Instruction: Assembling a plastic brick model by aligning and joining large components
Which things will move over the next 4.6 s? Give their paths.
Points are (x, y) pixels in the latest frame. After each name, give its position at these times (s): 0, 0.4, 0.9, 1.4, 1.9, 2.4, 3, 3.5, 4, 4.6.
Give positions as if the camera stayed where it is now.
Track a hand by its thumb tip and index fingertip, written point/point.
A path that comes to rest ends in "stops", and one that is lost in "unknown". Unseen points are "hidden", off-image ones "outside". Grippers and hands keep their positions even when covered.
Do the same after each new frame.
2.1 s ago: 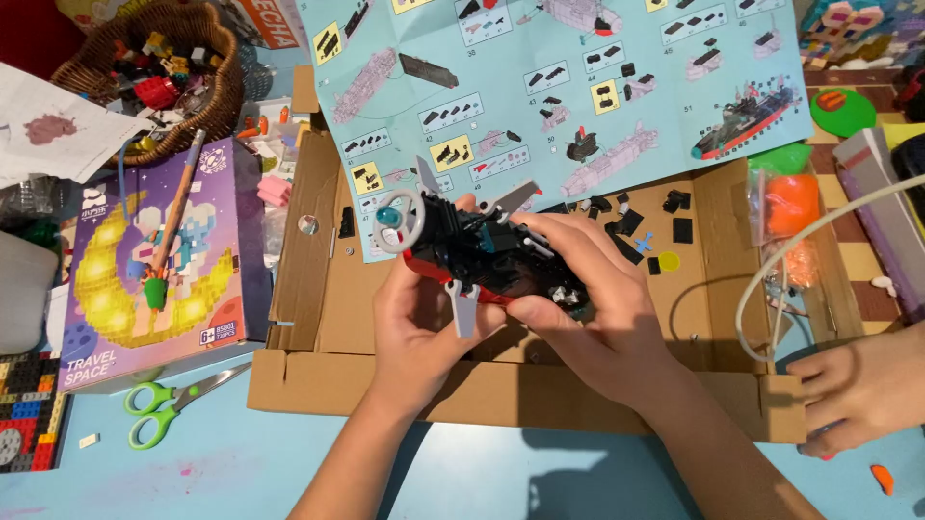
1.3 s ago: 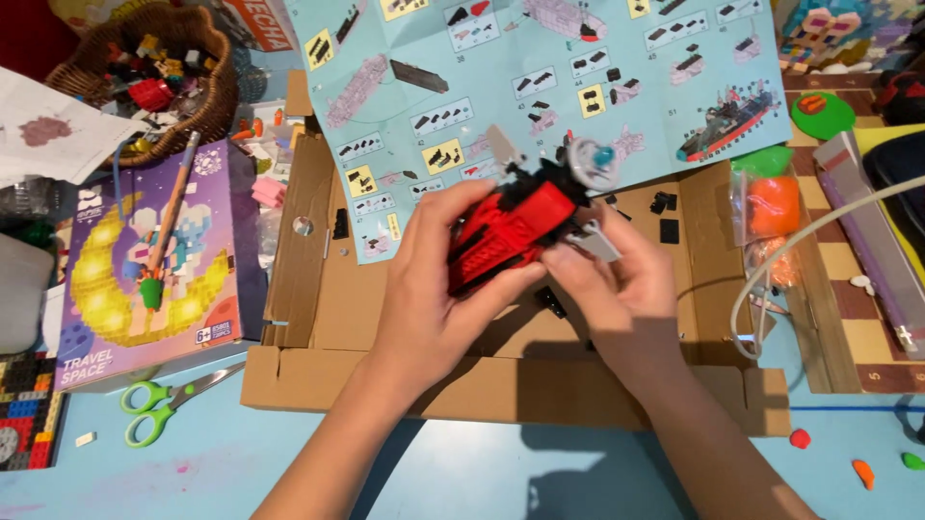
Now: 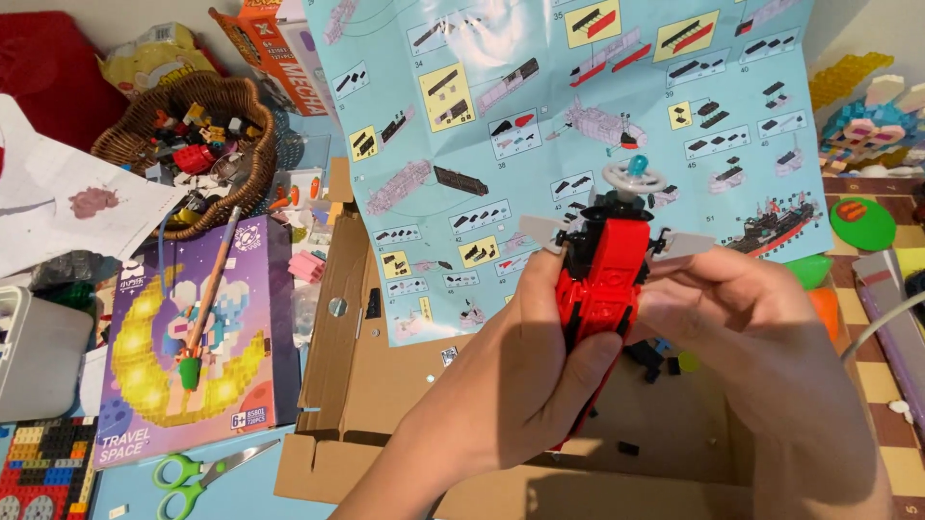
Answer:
red and black brick submarine: (601, 296) (595, 297) (585, 309) (569, 294) (577, 303) (576, 296) (590, 315) (597, 315) (599, 314) (581, 315)
left hand: (611, 332)/(583, 306) (606, 331)/(581, 295) (633, 373)/(571, 255) (593, 329)/(545, 250) (605, 338)/(568, 261) (590, 331)/(560, 243) (604, 350)/(605, 256) (609, 347)/(604, 262) (613, 341)/(603, 260) (564, 313)/(557, 240)
right hand: (648, 299)/(621, 276) (639, 299)/(631, 280) (632, 304)/(614, 258) (606, 286)/(596, 262) (618, 306)/(575, 256) (610, 310)/(577, 280) (630, 322)/(565, 281) (632, 319)/(566, 295) (635, 317)/(560, 286) (622, 323)/(544, 270)

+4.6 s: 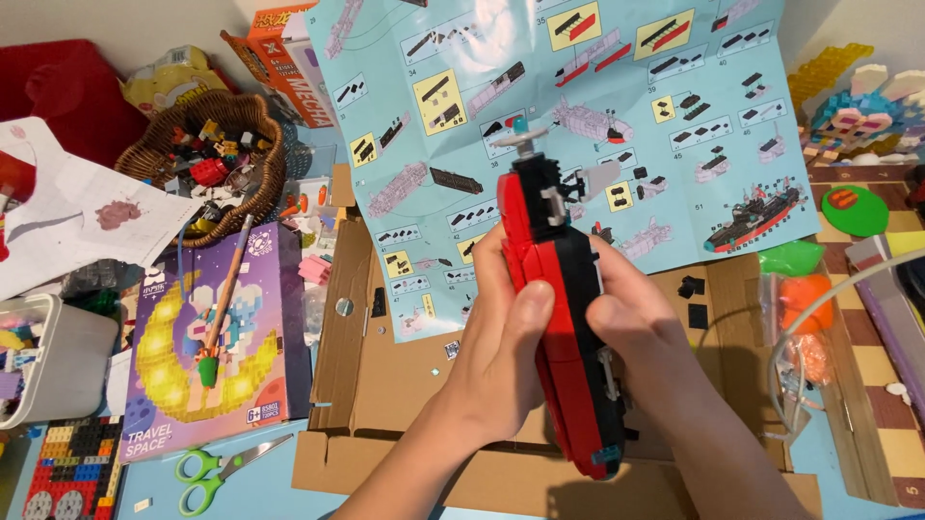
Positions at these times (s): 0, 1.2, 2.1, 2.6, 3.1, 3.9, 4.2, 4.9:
red and black brick submarine: (561, 296) (574, 268) (553, 252) (494, 280) (532, 271) (522, 284) (517, 285) (513, 296)
long black and red brick hull panel: (567, 318) (607, 304) (556, 279) hidden hidden hidden hidden hidden
left hand: (534, 286)/(541, 228) (564, 313)/(547, 223) (526, 281)/(554, 239) (513, 301)/(545, 246) (538, 301)/(548, 228) (508, 335)/(504, 214) (504, 335)/(497, 244) (506, 341)/(496, 255)
right hand: (596, 300)/(531, 258) (594, 302)/(587, 224) (570, 291)/(598, 217) (530, 321)/(527, 250) (551, 318)/(558, 227) (567, 323)/(591, 249) (559, 329)/(582, 252) (555, 328)/(585, 255)

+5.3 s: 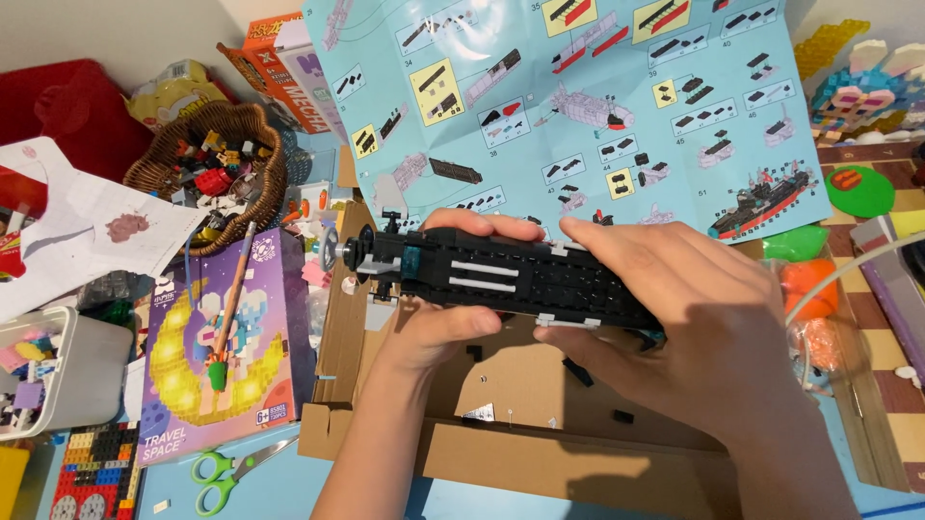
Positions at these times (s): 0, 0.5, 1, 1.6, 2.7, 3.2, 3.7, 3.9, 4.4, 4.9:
red and black brick submarine: (509, 277) (484, 238) (475, 227) (499, 227) (445, 223) (448, 222) (472, 225) (477, 224) (515, 238) (521, 240)
long black and red brick hull panel: hidden (484, 257) (476, 242) (520, 223) (477, 224) (479, 225) (500, 231) (503, 230) (539, 265) (543, 266)
left hand: (496, 320)/(484, 235) (533, 319)/(481, 166) (525, 290)/(495, 243) (532, 271)/(529, 214) (492, 246)/(480, 217) (467, 236)/(474, 209) (460, 233)/(486, 233) (469, 230)/(486, 240) (491, 250)/(525, 216) (497, 251)/(521, 206)
right hand: (543, 321)/(570, 225) (566, 304)/(561, 224) (573, 291)/(547, 215) (601, 248)/(547, 252) (548, 288)/(496, 235) (552, 293)/(515, 271) (528, 304)/(519, 239) (531, 295)/(520, 236) (537, 297)/(498, 240) (538, 301)/(508, 256)

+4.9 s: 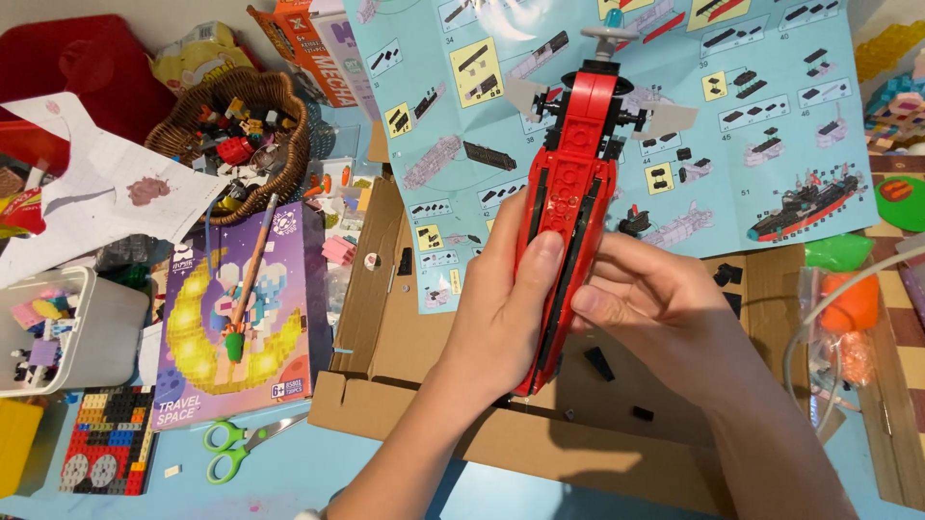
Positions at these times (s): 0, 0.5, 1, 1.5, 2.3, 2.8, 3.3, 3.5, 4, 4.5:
red and black brick submarine: (567, 228) (562, 226) (549, 224) (595, 238) (592, 246) (572, 233) (636, 279) (647, 290) (640, 282) (617, 271)
long black and red brick hull panel: (588, 257) (585, 257) (569, 251) (632, 244) (617, 264) (597, 252) (660, 303) (671, 311) (666, 304) (647, 289)
left hand: (548, 237)/(568, 192) (539, 228)/(578, 207) (551, 246)/(566, 191) (607, 282)/(582, 214) (579, 254)/(589, 224) (554, 238)/(573, 191) (618, 286)/(627, 228) (625, 297)/(642, 237) (624, 294)/(640, 232) (601, 276)/(629, 226)
right hand: (579, 293)/(546, 244) (583, 296)/(557, 240) (577, 288)/(580, 211) (616, 256)/(592, 242) (626, 244)/(599, 216) (583, 291)/(573, 266) (636, 343)/(623, 294) (643, 347)/(636, 299) (646, 340)/(641, 293) (621, 312)/(641, 265)

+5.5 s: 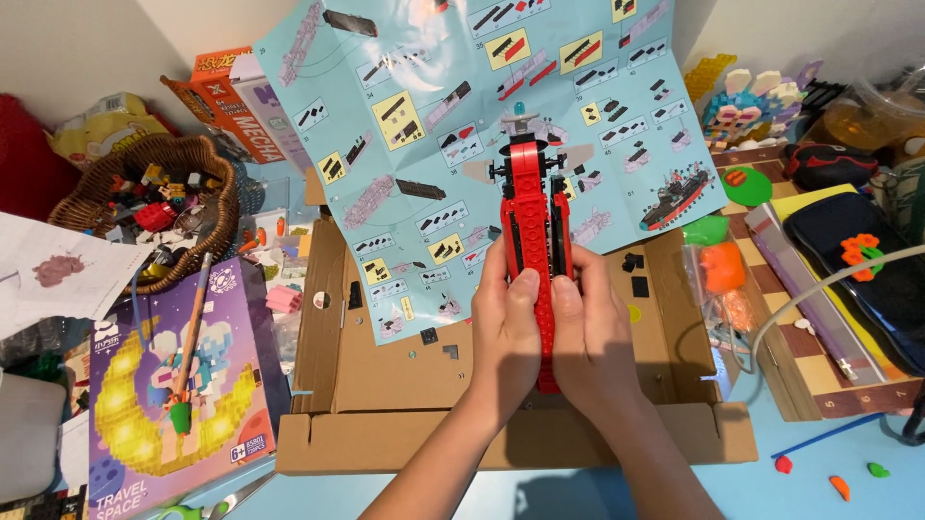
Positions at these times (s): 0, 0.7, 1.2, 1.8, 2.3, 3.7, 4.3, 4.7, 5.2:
red and black brick submarine: (532, 257) (497, 258) (501, 245) (493, 240) (502, 238) (476, 252) (484, 250) stops
long black and red brick hull panel: (564, 253) (523, 261) (530, 243) (527, 236) (534, 233) (595, 232) (610, 240) (604, 245) (603, 245)
left hand: (526, 272)/(534, 227) (475, 235)/(504, 213) (517, 245)/(503, 213) (515, 246)/(491, 215) (520, 248)/(499, 206) (451, 239)/(504, 202) (460, 238)/(510, 203) (456, 246)/(516, 206) (462, 239)/(508, 203)
right hand: (567, 282)/(549, 255) (551, 273)/(524, 249) (535, 279)/(517, 257) (541, 274)/(518, 251) (547, 262)/(521, 257) (610, 238)/(553, 233) (606, 247)/(570, 252) (623, 246)/(567, 252) (609, 259)/(581, 257)

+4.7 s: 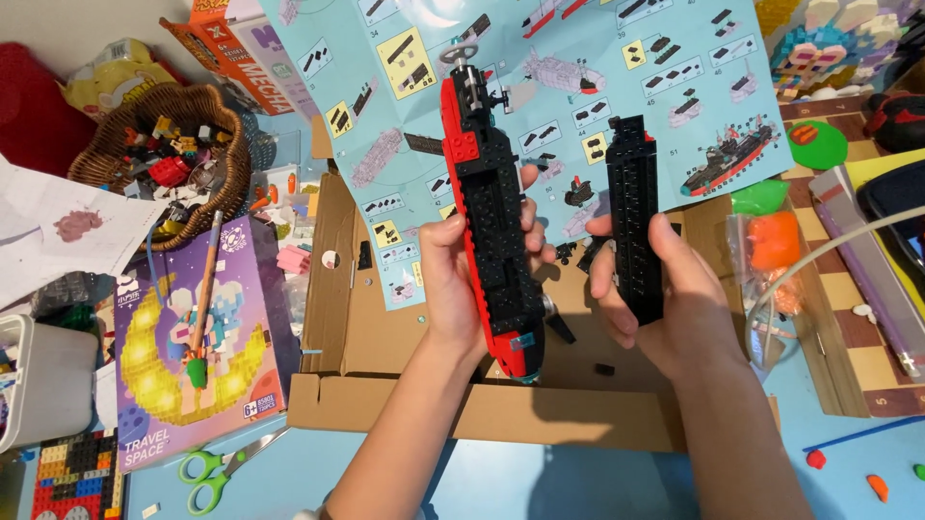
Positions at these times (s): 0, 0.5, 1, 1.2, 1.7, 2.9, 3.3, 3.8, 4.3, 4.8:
red and black brick submarine: (491, 224) (499, 228) (518, 189) (521, 177) (524, 182) (521, 190) (521, 189) (495, 185) (451, 267) (453, 297)
long black and red brick hull panel: (634, 220) (634, 220) (728, 183) (726, 185) (716, 191) (707, 196) (705, 196) (690, 202) (625, 234) (593, 266)
left hand: (460, 219)/(533, 172) (469, 209)/(526, 167) (492, 209)/(480, 234) (494, 212)/(468, 254) (504, 218)/(472, 263) (509, 217)/(516, 211) (509, 216)/(521, 207) (487, 215)/(480, 177) (433, 306)/(415, 274) (359, 396)/(358, 374)
right hand: (657, 222)/(590, 226) (638, 236)/(606, 232) (710, 199)/(693, 184) (711, 201)/(694, 182) (705, 207)/(684, 191) (688, 215)/(669, 209) (689, 216)/(670, 205) (665, 232)/(654, 209) (594, 265)/(597, 248) (563, 288)/(572, 275)

